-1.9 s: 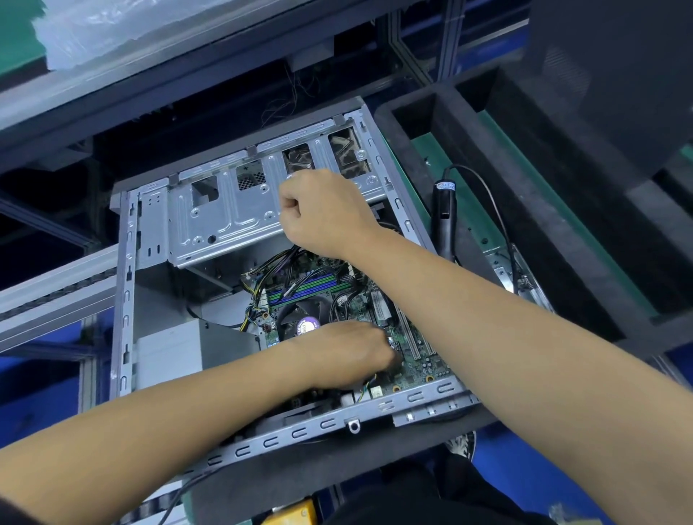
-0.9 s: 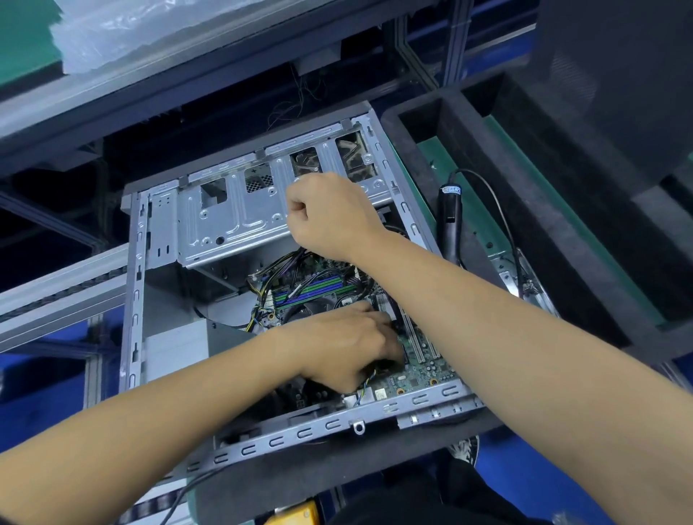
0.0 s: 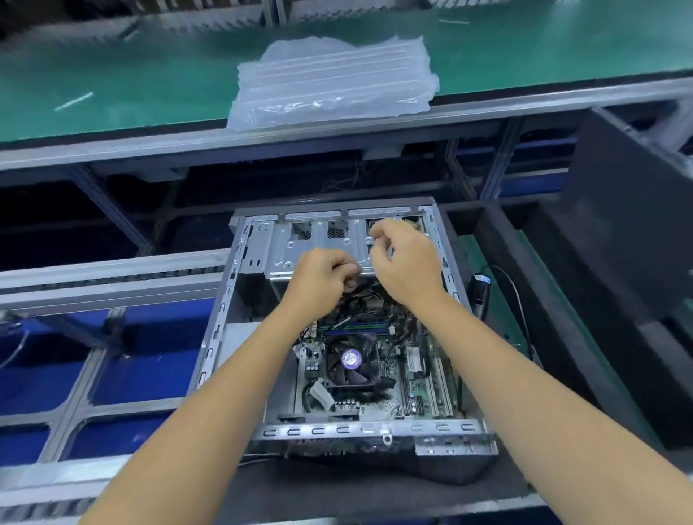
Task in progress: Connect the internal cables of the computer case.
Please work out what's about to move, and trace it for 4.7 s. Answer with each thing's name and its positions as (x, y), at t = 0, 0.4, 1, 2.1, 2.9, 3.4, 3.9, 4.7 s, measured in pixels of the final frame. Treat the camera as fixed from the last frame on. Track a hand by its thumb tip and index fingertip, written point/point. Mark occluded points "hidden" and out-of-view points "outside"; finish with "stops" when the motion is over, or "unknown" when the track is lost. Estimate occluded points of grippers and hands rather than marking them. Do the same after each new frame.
white cable tie: hidden hidden hidden hidden hidden hidden (215, 435) (185, 244)
left hand: (350, 265)/(358, 275) (321, 275)/(338, 273) (350, 257)/(347, 282) (364, 218)/(351, 256) (183, 339)/(190, 340) (215, 349)/(223, 349) (214, 343)/(221, 346) (191, 250)/(198, 265)
right hand: (381, 239)/(373, 238) (380, 262)/(364, 263) (376, 272)/(368, 280) (451, 238)/(435, 243) (175, 314)/(167, 325) (192, 308)/(186, 318) (212, 301)/(204, 312) (249, 271)/(240, 272)

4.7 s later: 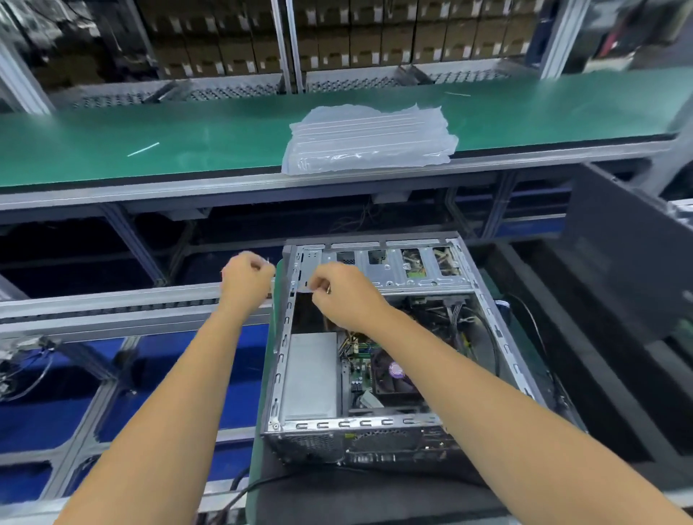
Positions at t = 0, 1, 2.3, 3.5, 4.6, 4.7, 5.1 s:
white cable tie: (266, 263) (444, 320) hidden (449, 298) (446, 306) stops
black internal cable bundle: (433, 316) (439, 330) (435, 329) (445, 320) stops
left hand: (265, 270)/(270, 282) (432, 331)/(439, 330) (434, 338)/(454, 330) (446, 298)/(459, 300) (449, 306)/(459, 310) stops
right hand: (321, 285)/(311, 287) (458, 334)/(459, 332) (453, 339)/(456, 326) (458, 300)/(453, 311) (454, 304)/(449, 305) stops

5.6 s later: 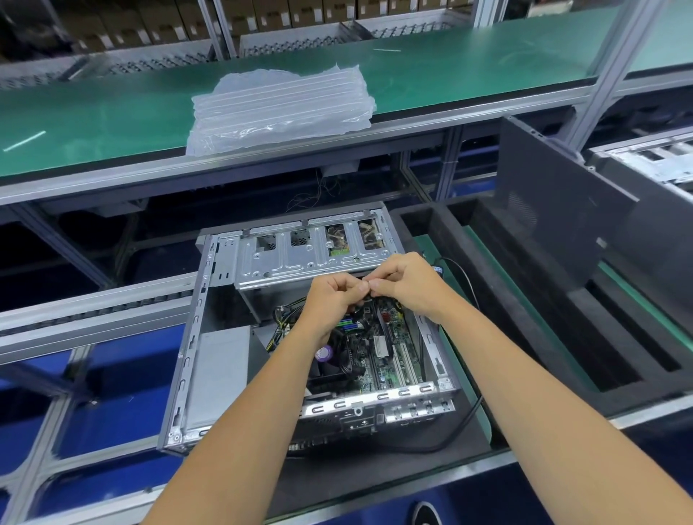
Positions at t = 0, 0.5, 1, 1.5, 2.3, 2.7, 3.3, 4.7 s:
white cable tie: (366, 281) (376, 281) (381, 279) (383, 282) (372, 325) stops
left hand: (368, 285)/(370, 292) (376, 285)/(375, 281) (376, 282)/(378, 282) (371, 299)/(373, 300) (277, 320)/(286, 321) (274, 324)/(277, 336) (276, 335)/(276, 334) (301, 401)/(278, 394)
right hand: (370, 283)/(364, 283) (378, 279)/(378, 263) (387, 276)/(386, 258) (399, 271)/(402, 262) (349, 246)/(350, 256) (346, 228)/(344, 234) stops

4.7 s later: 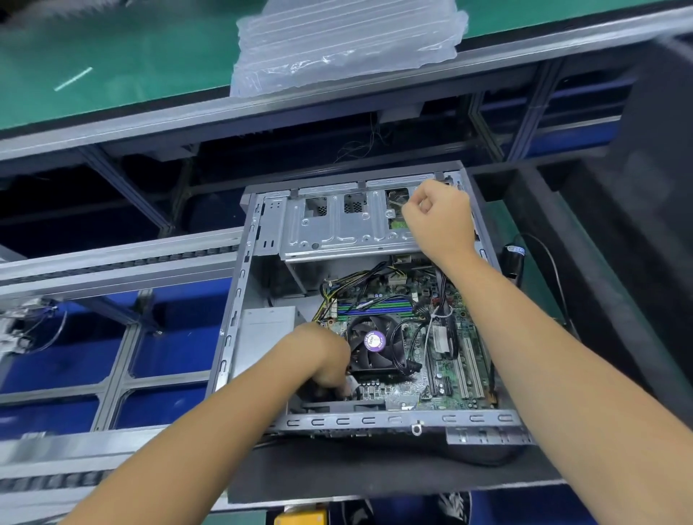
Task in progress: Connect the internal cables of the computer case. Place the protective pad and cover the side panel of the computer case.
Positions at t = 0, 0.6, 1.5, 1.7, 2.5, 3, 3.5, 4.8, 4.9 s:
translucent air-cushion pad: (349, 41) (349, 41) (349, 41) (349, 41) (337, 22) (345, 67) (359, 171) (381, 303) (382, 304)
left hand: (347, 390)/(322, 378) (343, 382)/(325, 381) (400, 185)/(395, 195) (372, 148)/(375, 161) (314, 86)/(318, 68) (304, 85)/(315, 78) (326, 188)/(329, 184) (331, 347)/(341, 274) (327, 341)/(336, 286)
right hand: (413, 202)/(412, 210) (412, 211)/(411, 219) (404, 205)/(411, 216) (384, 172)/(386, 176) (338, 85)/(335, 74) (330, 88)/(321, 69) (396, 196)/(380, 183) (350, 288)/(374, 269) (353, 284)/(377, 284)

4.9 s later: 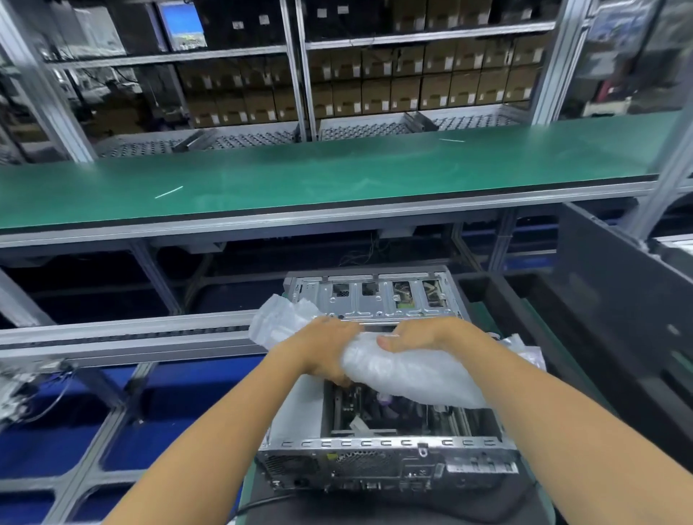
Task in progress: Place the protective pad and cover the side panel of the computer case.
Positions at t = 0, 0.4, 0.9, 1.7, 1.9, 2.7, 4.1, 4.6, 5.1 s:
translucent air-cushion pad: (392, 360) (386, 363) (391, 372) (404, 369) (400, 367) (376, 369) (389, 386) (393, 359) (393, 359)
black corded electric screwdriver: (492, 343) (492, 343) (492, 343) (492, 343) (492, 343) (492, 343) (492, 343) (487, 363) (481, 383)
left hand: (352, 383)/(359, 342) (349, 368)/(352, 334) (344, 381)/(365, 359) (428, 366)/(417, 351) (473, 376)/(470, 345) (469, 430)/(464, 393) (337, 347)/(327, 342) (455, 353)/(428, 359) (534, 336)/(527, 338)
right hand: (373, 339)/(388, 347) (374, 344)/(390, 358) (373, 346)/(385, 353) (420, 330)/(413, 340) (421, 330)/(412, 345) (407, 346)/(408, 356) (405, 355)/(409, 367) (442, 306)/(425, 310) (543, 300)/(538, 311)

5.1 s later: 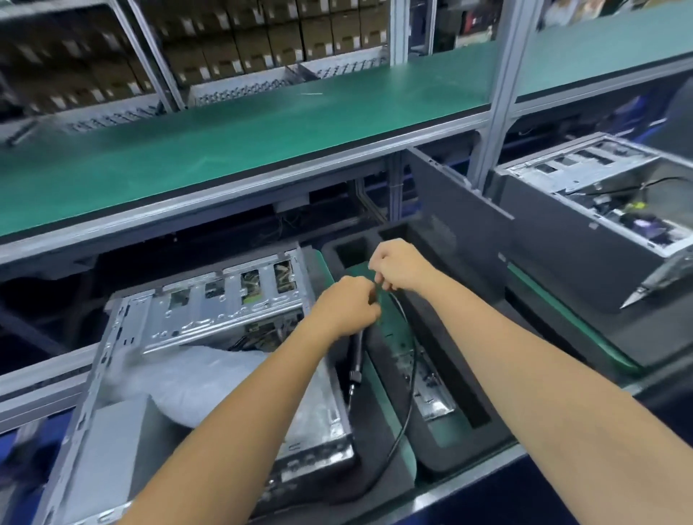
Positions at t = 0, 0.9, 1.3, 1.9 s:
dark gray case side panel: (460, 222) (461, 204) (467, 219) (464, 128)
left hand: (370, 304)/(360, 309) (471, 193)/(464, 202) (480, 202)/(477, 201) (451, 143)/(463, 125)
right hand: (379, 262)/(376, 275) (464, 161)/(462, 179) (491, 168)/(488, 177) (464, 85)/(477, 77)

